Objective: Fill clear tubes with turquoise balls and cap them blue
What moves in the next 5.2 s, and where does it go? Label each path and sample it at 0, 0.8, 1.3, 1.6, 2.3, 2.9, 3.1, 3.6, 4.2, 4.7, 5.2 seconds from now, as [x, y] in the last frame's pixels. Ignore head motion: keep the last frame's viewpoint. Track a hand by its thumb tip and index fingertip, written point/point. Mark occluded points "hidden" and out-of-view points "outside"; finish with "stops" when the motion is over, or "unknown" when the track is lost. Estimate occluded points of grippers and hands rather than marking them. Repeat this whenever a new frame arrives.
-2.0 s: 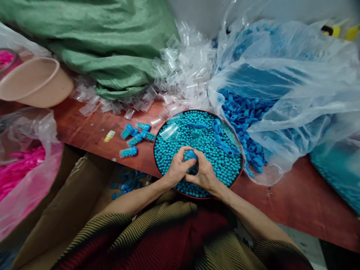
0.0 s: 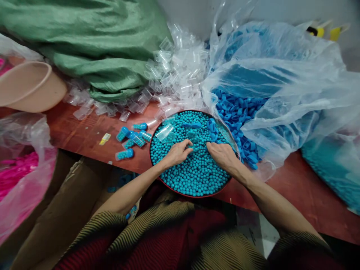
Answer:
clear plastic tube: [188, 149] [188, 151] [193, 151] [188, 150] [193, 149] [194, 151] [193, 151] [195, 152] [193, 154] [192, 153] [189, 158]
blue plastic cap: hidden [205, 143] [199, 148] [205, 143] [200, 147] [199, 144] [209, 142] [197, 149] [194, 150] [193, 148] [189, 152]
left hand: [192, 149]/[193, 147] [194, 155]/[194, 149] [195, 154]/[195, 147] [191, 153]/[192, 147] [193, 152]/[194, 146] [198, 152]/[198, 146] [197, 152]/[196, 146] [198, 154]/[198, 142] [197, 153]/[197, 145] [194, 154]/[196, 142] [193, 155]/[194, 151]
right hand: [211, 148]/[208, 149] [206, 147]/[205, 145] [199, 151]/[199, 148] [205, 147]/[205, 147] [200, 149]/[201, 148] [202, 148]/[202, 148] [209, 145]/[208, 144] [201, 152]/[197, 151] [202, 157]/[197, 154] [188, 164]/[191, 143] [181, 167]/[188, 149]

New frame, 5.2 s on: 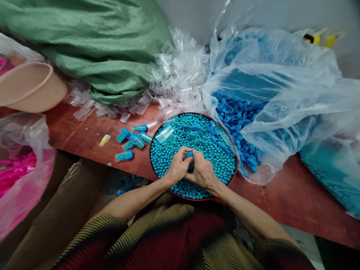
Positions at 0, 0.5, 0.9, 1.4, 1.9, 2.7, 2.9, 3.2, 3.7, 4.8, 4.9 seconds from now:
clear plastic tube: [190, 160] [136, 150] [138, 157] stops
blue plastic cap: [190, 154] [142, 150] [145, 155] stops
clear plastic tube: hidden hidden hidden [193, 145] [192, 143] [196, 147] [195, 147] [196, 148] [195, 150] [193, 159] [192, 158]
blue plastic cap: hidden hidden [208, 147] [208, 143] [208, 138] [199, 144] [199, 144] [199, 145] [197, 147] [193, 151] [192, 150]
left hand: [193, 158]/[194, 153] [139, 143]/[135, 134] [192, 147]/[194, 139] [196, 145]/[196, 142] [196, 144]/[195, 143] [196, 150]/[197, 144] [196, 151]/[197, 142] [197, 151]/[198, 141] [200, 152]/[200, 143] [196, 154]/[197, 150] [196, 154]/[196, 150]
right hand: [181, 169]/[189, 151] [214, 141]/[216, 138] [211, 145]/[208, 144] [204, 148]/[208, 148] [203, 142]/[201, 133] [203, 145]/[200, 144] [202, 146]/[198, 141] [203, 149]/[198, 144] [204, 154]/[196, 150] [184, 165]/[194, 145] [182, 165]/[192, 146]

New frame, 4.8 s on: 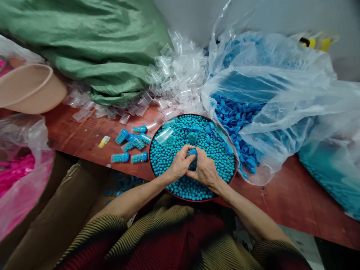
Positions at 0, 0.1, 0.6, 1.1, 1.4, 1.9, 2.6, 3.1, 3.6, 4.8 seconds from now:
clear plastic tube: [192, 160] [191, 159] [136, 148] [128, 152] [128, 152] [128, 152] [128, 152] [128, 152] [128, 152] hidden
blue plastic cap: [192, 152] [191, 151] [144, 146] [134, 151] [134, 151] [134, 151] [134, 151] [134, 151] [134, 151] hidden
clear plastic tube: [192, 138] [192, 138] [192, 138] [190, 138] [194, 139] [198, 139] [195, 144] [195, 146] [195, 150] [136, 143]
blue plastic cap: hidden hidden hidden hidden hidden [204, 138] [198, 140] [198, 143] [199, 149] [143, 142]
left hand: [196, 155]/[197, 151] [196, 155]/[196, 151] [144, 149]/[143, 140] [190, 143]/[188, 134] [197, 142]/[196, 137] [195, 143]/[196, 141] [197, 148]/[198, 142] [197, 149]/[200, 138] [197, 153]/[198, 146] [141, 145]/[139, 136]
right hand: [183, 166]/[194, 146] [182, 166]/[191, 147] [205, 138]/[206, 134] [206, 141]/[207, 137] [209, 149]/[207, 144] [207, 142]/[203, 137] [201, 142]/[197, 141] [201, 146]/[197, 145] [204, 147]/[201, 138] [201, 134]/[196, 129]

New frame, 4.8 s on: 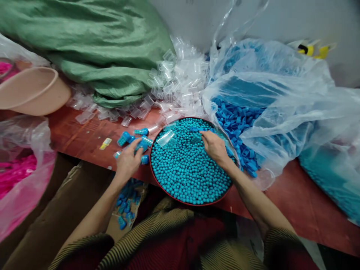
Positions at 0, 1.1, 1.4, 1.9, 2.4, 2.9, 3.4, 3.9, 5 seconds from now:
clear plastic tube: hidden [194, 141] [191, 142] [182, 152] [192, 154] [191, 155] [194, 159] [192, 160] [137, 146]
blue plastic cap: hidden [207, 155] [206, 156] [201, 154] [195, 151] [194, 152] [198, 158] [193, 154] hidden
left hand: [142, 148]/[141, 139] [199, 143]/[197, 141] [196, 143]/[196, 141] [187, 153]/[188, 149] [193, 158]/[196, 150] [194, 157]/[196, 145] [195, 162]/[197, 154] [196, 160]/[197, 150] [146, 149]/[147, 141]
right hand: [202, 138]/[197, 133] [216, 160]/[202, 158] [205, 156]/[208, 154] [201, 156]/[206, 154] [197, 153]/[194, 151] [199, 154]/[193, 151] [201, 160]/[196, 152] [185, 170]/[191, 148] [164, 153]/[157, 143]

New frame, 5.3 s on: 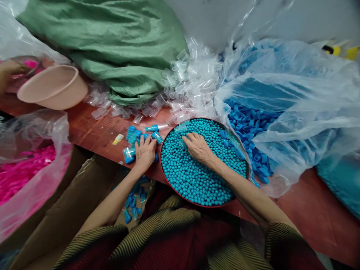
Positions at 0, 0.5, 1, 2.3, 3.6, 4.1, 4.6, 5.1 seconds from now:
clear plastic tube: [181, 139] [191, 140] hidden [192, 161] hidden [200, 157] [199, 159] [198, 154]
left hand: [153, 146]/[156, 140] [184, 142]/[188, 132] [201, 140]/[201, 139] [189, 140]/[191, 133] [195, 166]/[196, 157] [199, 164]/[199, 161] [200, 165]/[197, 152] [197, 158]/[199, 154]
right hand: [187, 144]/[181, 140] [198, 144]/[195, 136] [196, 146]/[192, 146] [190, 133]/[185, 132] [193, 149]/[187, 143] [204, 159]/[204, 157] [202, 165]/[201, 162] [204, 154]/[205, 149]

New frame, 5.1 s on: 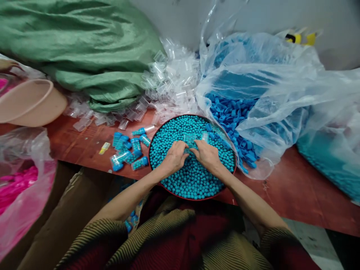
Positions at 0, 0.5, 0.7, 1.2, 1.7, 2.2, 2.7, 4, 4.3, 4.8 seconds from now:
clear plastic tube: [187, 150] [186, 155] [186, 155] [186, 154] [188, 157] [189, 163] [187, 162] [179, 149] [167, 147] [169, 149]
clear plastic tube: [205, 138] [205, 138] [205, 138] [205, 138] [207, 137] [191, 156] [187, 157] [180, 144] [168, 141] hidden
clear plastic tube: [190, 139] [190, 139] [190, 139] [190, 139] [190, 139] [190, 139] [182, 137] [180, 135] [169, 135] hidden
left hand: [186, 155]/[187, 150] [186, 159]/[189, 145] [188, 162]/[189, 156] [195, 161]/[186, 144] [188, 165]/[189, 155] [190, 169]/[190, 154] [187, 169]/[189, 155] [182, 155]/[178, 137] [168, 152]/[166, 135] [166, 154]/[166, 143]
right hand: [192, 150]/[194, 145] [199, 155]/[197, 150] [210, 153]/[211, 149] [191, 155]/[185, 152] [206, 139]/[205, 135] [195, 154]/[188, 148] [189, 147]/[185, 146] [187, 190]/[180, 184] [179, 179]/[175, 176] [188, 138]/[183, 135]

